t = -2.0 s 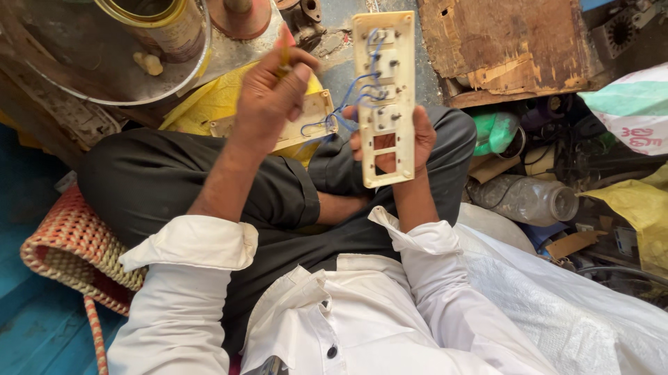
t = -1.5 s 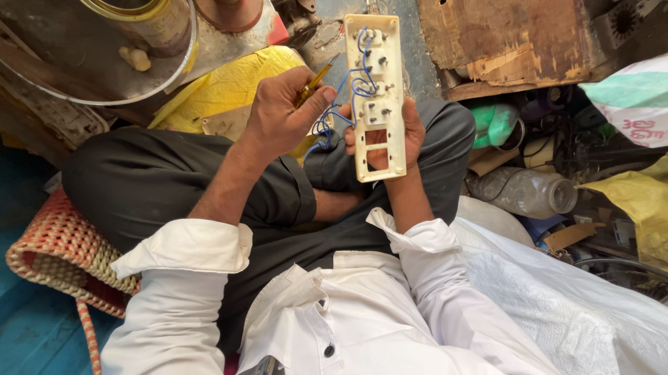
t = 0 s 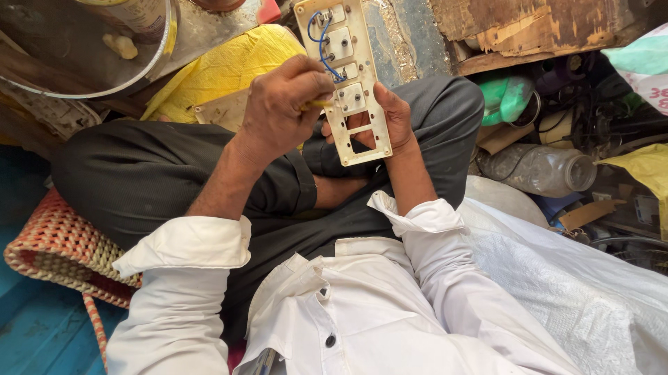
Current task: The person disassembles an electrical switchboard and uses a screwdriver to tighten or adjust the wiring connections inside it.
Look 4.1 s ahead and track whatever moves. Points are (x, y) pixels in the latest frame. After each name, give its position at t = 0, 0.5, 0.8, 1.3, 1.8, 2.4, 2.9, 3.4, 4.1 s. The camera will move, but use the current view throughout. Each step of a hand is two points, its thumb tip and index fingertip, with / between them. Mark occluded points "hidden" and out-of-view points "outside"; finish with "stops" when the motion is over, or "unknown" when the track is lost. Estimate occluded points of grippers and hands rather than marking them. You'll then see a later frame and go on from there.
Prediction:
cream switchboard panel with blue wires: (343, 79) (339, 80) (337, 81) (336, 80) (348, 76) (315, 92) stops
yellow tester screwdriver: (316, 104) (327, 109) (332, 114) (332, 114) (306, 96) (315, 89) (305, 83) (305, 89) (298, 71)
left hand: (327, 93)/(329, 86) (324, 107)/(332, 90) (330, 105)/(327, 100) (332, 102)/(328, 94) (324, 95)/(326, 78) (307, 95)/(310, 84) (306, 98)/(301, 80) (297, 92)/(298, 90) (305, 80)/(305, 82)
right hand: (384, 84)/(334, 85) (378, 83)/(331, 85) (376, 86)/(331, 86) (377, 86)/(330, 89) (391, 75)/(335, 78) (334, 95)/(336, 74) (315, 99)/(315, 93) (317, 100)/(321, 97) (325, 91)/(327, 84)

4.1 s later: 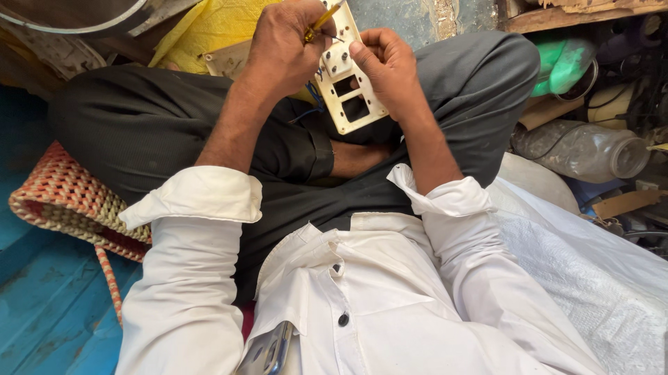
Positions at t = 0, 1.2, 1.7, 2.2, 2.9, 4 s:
cream switchboard panel with blue wires: (337, 52) (355, 38) (356, 36) (345, 55) (337, 54) (337, 59)
yellow tester screwdriver: (322, 21) (342, 53) (345, 55) (333, 31) (314, 30) (319, 31)
right hand: (351, 48)/(353, 41) (353, 56)/(360, 12) (352, 54)/(358, 15) (342, 42)/(352, 29) (349, 45)/(365, 22) (340, 41)/(340, 49)

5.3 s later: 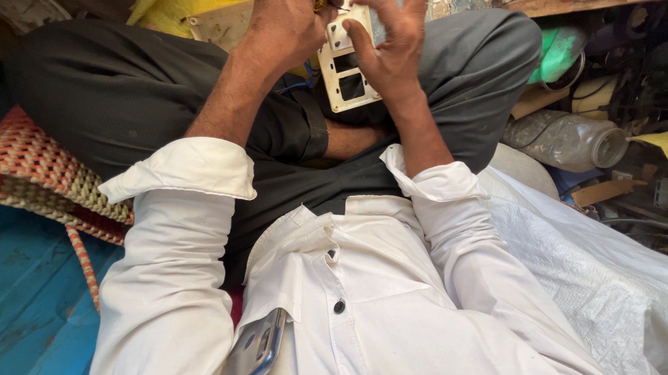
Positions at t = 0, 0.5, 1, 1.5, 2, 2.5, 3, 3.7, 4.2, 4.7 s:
cream switchboard panel with blue wires: (340, 31) (339, 31) (340, 28) (342, 26) outside outside outside outside outside (349, 6)
yellow tester screwdriver: (320, 4) (327, 2) (326, 0) (336, 6) (366, 17) (367, 16) (371, 23) (369, 21) outside outside
left hand: (337, 6)/(330, 2) (333, 10)/(328, 3) (326, 13)/(324, 2) (313, 18)/(327, 2) outside outside outside outside outside outside
right hand: (345, 17)/(359, 2) (344, 19)/(352, 13) (355, 10)/(353, 4) (360, 10)/(355, 0) outside outside outside outside outside outside

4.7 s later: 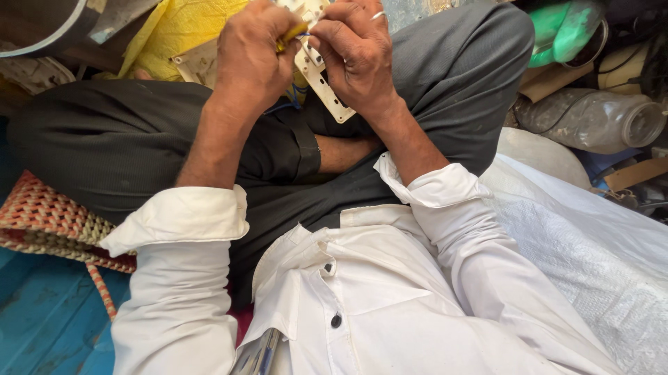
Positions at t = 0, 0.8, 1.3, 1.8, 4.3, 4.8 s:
cream switchboard panel with blue wires: (312, 44) (303, 49) (308, 39) (316, 19) (318, 61) (328, 35)
yellow tester screwdriver: (293, 32) (289, 29) (279, 21) (307, 47) hidden (285, 5)
left hand: (297, 38)/(295, 27) (294, 35)/(287, 35) (289, 27)/(293, 17) (290, 26)/(294, 30) (266, 41)/(269, 50) (309, 2)/outside
right hand: (308, 35)/(314, 31) (306, 40)/(311, 36) (327, 27)/(330, 23) (330, 19)/(342, 14) unknown

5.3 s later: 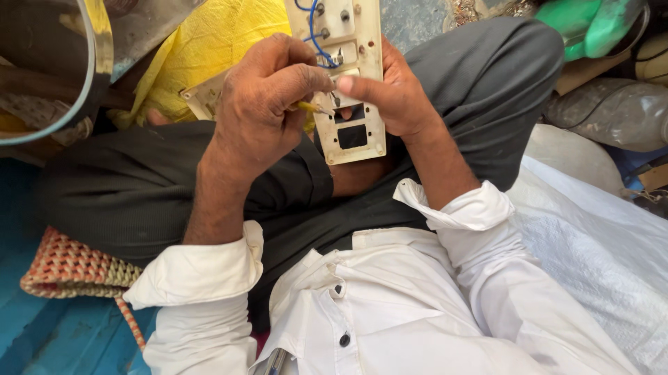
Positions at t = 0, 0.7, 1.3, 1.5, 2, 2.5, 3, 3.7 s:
cream switchboard panel with blue wires: (342, 56) (333, 49) (331, 44) (335, 48) (335, 49) (342, 43) (352, 93) (355, 108)
yellow tester screwdriver: (307, 106) (303, 109) (326, 126) (329, 124) (329, 123) (333, 122) (312, 87) hidden
left hand: (304, 94)/(327, 80) (321, 74)/(318, 61) (324, 82)/(322, 64) (325, 81)/(322, 64) (323, 84)/(321, 65) (326, 87)/(325, 63) (318, 88)/(307, 80) unknown
right hand: (345, 84)/(333, 38) (355, 72)/(343, 34) (376, 73)/(350, 39) (378, 77)/(355, 43) (376, 79)/(356, 41) (385, 66)/(354, 43) (375, 46)/(343, 74) (380, 58)/(344, 84)

